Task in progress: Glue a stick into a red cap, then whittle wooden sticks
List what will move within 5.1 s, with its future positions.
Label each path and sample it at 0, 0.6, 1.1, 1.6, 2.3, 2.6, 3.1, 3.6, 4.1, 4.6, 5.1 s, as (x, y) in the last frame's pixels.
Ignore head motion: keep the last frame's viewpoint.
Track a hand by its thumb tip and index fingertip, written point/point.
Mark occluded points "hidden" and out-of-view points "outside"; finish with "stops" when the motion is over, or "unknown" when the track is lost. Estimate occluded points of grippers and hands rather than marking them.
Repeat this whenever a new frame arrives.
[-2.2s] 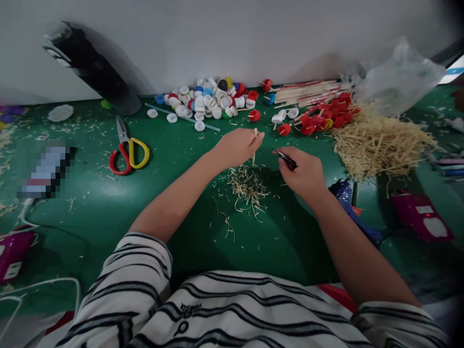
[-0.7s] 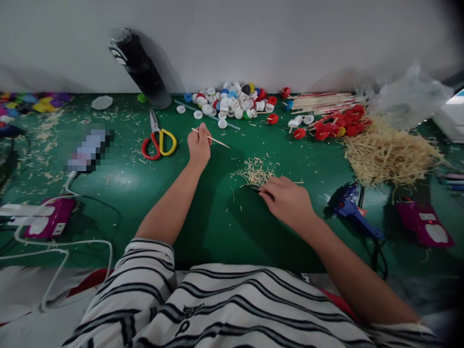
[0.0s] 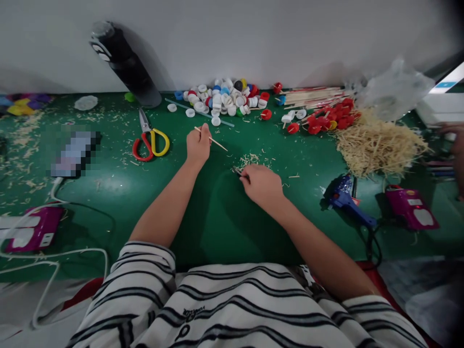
black craft knife: (241, 173) (225, 160) (256, 160) (277, 212) (251, 178) (246, 168) (280, 153) (316, 147) (339, 134) (368, 118) (360, 210)
small heap of wood shavings: (255, 164) (268, 171) (265, 175) (272, 174) (271, 166) (278, 167) (288, 154) (329, 156) (349, 158) hidden hidden
left hand: (207, 117)/(210, 142) (191, 112)/(203, 138) (197, 116)/(206, 141) (201, 117)/(209, 142) (204, 117)/(210, 142) (201, 115)/(209, 141) (202, 116)/(209, 141) (201, 115)/(209, 141) (201, 116)/(208, 141) (201, 116)/(208, 141) (193, 113)/(206, 141)
right hand: (244, 177)/(243, 179) (227, 165)/(228, 165) (258, 164)/(258, 163) (279, 211)/(275, 213) (255, 179)/(253, 181) (249, 170)/(248, 172) (281, 159)/(280, 158) (313, 151)/(313, 149) (335, 137)/(340, 137) (366, 124)/(372, 120) (361, 210)/(356, 206)

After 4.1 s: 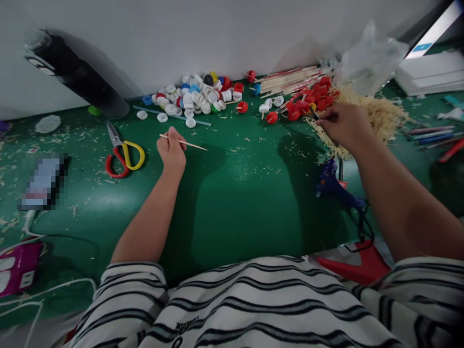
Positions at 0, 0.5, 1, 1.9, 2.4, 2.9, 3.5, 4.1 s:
black craft knife: (319, 117) (344, 96) (348, 192) (357, 177) hidden hidden (342, 168) (354, 134)
right hand: (316, 121)/(321, 120) (342, 103)/(349, 97) (349, 193)/(344, 188) (359, 182)/(353, 178) unknown

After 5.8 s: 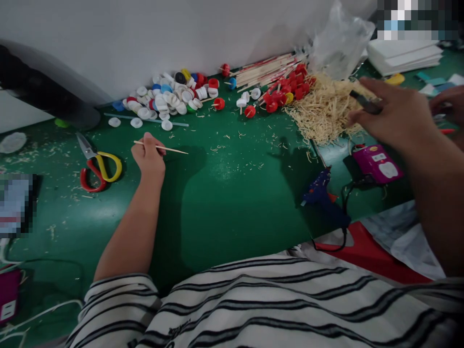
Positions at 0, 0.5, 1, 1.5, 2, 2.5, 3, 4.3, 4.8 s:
black craft knife: (365, 102) (364, 102) (365, 105) (355, 109) (355, 97) (348, 90) (350, 89) (371, 89) (368, 92)
right hand: (349, 116)/(362, 77) (348, 113)/(354, 92) (349, 113)/(348, 108) (343, 116)/(340, 106) (340, 103)/(337, 94) (330, 96)/(339, 98) (333, 100)/(338, 96) (358, 99)/(358, 85) (347, 99)/(355, 92)

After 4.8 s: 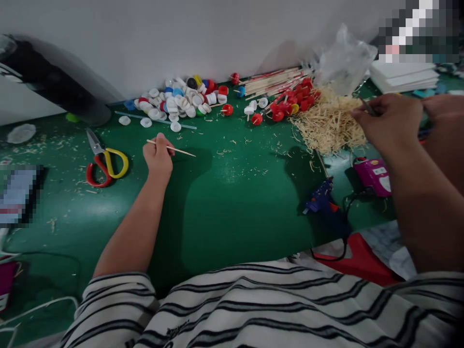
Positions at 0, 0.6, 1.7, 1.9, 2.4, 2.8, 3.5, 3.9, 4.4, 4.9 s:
black craft knife: (370, 108) (365, 113) (356, 113) (354, 113) (357, 116) (394, 107) (346, 148) (319, 157) (342, 135) (340, 164)
right hand: (350, 114)/(357, 108) (349, 119)/(358, 112) (340, 121)/(349, 117) (340, 121)/(349, 117) (341, 120)/(344, 113) (371, 111)/(372, 103) (330, 152)/(331, 149) (311, 158)/(312, 158) (330, 136)/(327, 130) (333, 166)/(336, 168)

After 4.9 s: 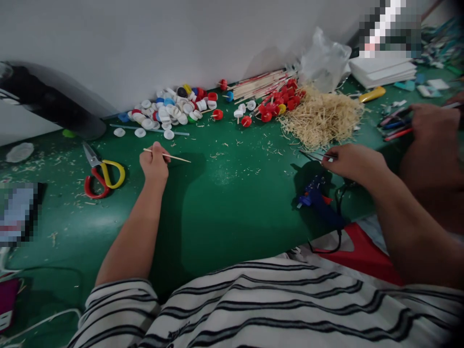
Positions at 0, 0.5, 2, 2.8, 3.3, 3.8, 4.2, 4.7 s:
pale wooden stick: (167, 156) (168, 155) (272, 184) (281, 180) (375, 38) (280, 135) (257, 189) (235, 198)
black craft knife: (331, 159) (341, 160) (294, 201) (295, 204) (322, 206) (325, 203) (315, 205) (276, 218)
thin red-tinted stick: (313, 158) (312, 160) (282, 193) (279, 195) (300, 194) (302, 189) (291, 191) (257, 197)
left hand: (157, 144)/(170, 158) (157, 143)/(170, 158) (275, 189)/(274, 194) (281, 182)/(282, 189) (367, 58)/(370, 60) (295, 142)/(290, 146) (270, 190)/(272, 188) (241, 190)/(244, 190)
right hand: (324, 161)/(327, 162) (327, 165)/(326, 161) (300, 194)/(292, 195) (306, 196)/(295, 197) (329, 200)/(317, 198) (329, 196)/(317, 194) (318, 198)/(307, 198) (276, 208)/(271, 210)

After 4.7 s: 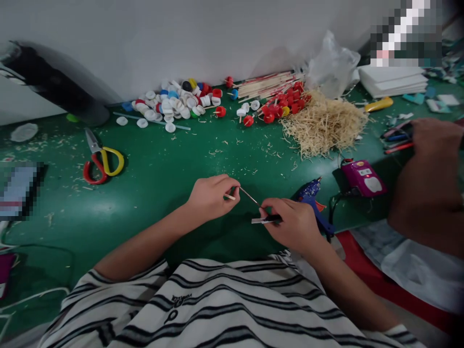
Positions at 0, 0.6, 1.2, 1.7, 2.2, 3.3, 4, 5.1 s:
pale wooden stick: (228, 196) (215, 181) (216, 185) (208, 175) hidden (196, 156) (174, 161) (172, 162)
black craft knife: (267, 219) (268, 214) (269, 214) (268, 214) (251, 217) (359, 179) (234, 167) (298, 133)
thin red-tinted stick: (250, 197) (247, 192) (247, 193) (247, 195) (240, 204) (339, 168) hidden hidden
left hand: (235, 189)/(238, 189) (229, 179)/(234, 183) (233, 184)/(236, 187) (229, 179)/(228, 182) unknown
right hand: (268, 210)/(263, 211) (262, 206)/(259, 207) (262, 205)/(260, 206) (260, 206)/(258, 206) (256, 218)/(251, 213) (347, 179)/(352, 179) (234, 169)/(237, 170) (301, 139)/(303, 140)

